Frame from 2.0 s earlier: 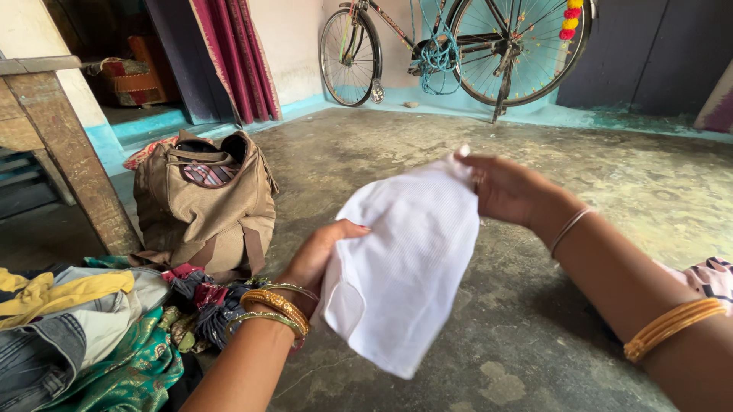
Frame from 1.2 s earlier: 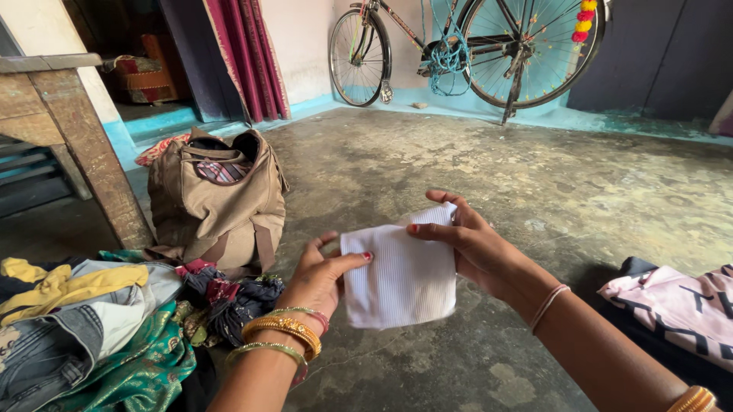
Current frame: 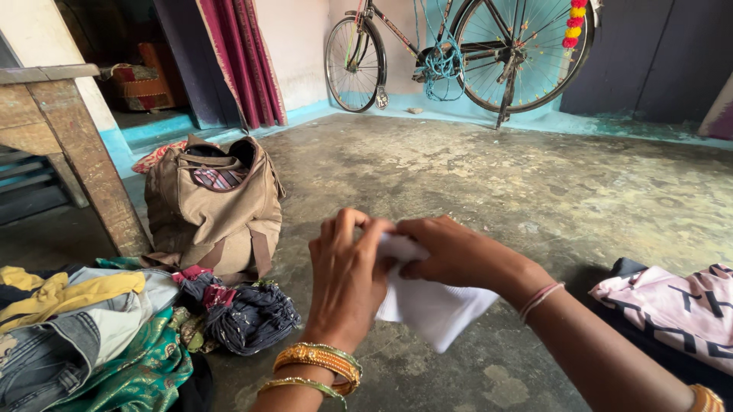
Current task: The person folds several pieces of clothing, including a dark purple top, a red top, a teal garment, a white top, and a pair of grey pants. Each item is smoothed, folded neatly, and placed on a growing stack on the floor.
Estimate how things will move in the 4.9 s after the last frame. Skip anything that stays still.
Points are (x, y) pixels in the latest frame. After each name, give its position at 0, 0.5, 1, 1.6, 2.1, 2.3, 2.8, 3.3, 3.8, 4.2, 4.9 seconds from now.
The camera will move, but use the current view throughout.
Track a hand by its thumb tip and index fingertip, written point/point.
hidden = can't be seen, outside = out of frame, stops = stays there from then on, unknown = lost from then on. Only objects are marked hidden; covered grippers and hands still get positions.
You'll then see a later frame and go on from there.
white ribbed top: (429, 295) (406, 239) (464, 262) outside outside outside outside outside outside outside hidden
left hand: (391, 265)/(386, 238) (297, 277)/(335, 289) (371, 211)/(423, 240) (626, 214)/(653, 246) outside outside outside outside outside outside (560, 219)/(551, 145)
right hand: (401, 277)/(391, 247) (412, 209)/(411, 202) (499, 240)/(488, 244) outside outside outside outside outside outside outside (551, 205)/(537, 175)

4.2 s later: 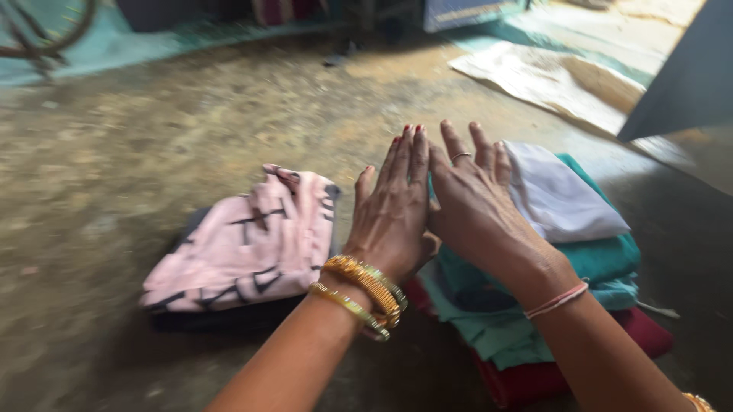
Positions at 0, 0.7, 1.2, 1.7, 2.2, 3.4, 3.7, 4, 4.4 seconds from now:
right hand: (429, 215)/(433, 138) outside unknown

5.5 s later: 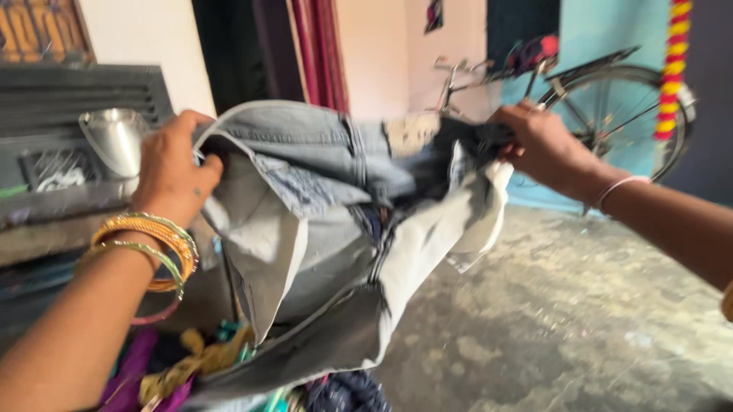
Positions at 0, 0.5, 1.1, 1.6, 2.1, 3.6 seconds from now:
grey denim pants: (349, 235) (424, 156) (464, 153) (500, 98) (492, 140) (523, 67)
left hand: (218, 153)/(212, 126) (267, 58)/(246, 36) (323, 77)/(302, 65) outside outside/(460, 6) outside
right hand: (504, 152)/(495, 127) (605, 39)/(605, 12) (609, 38)/(616, 32) outside outside outside

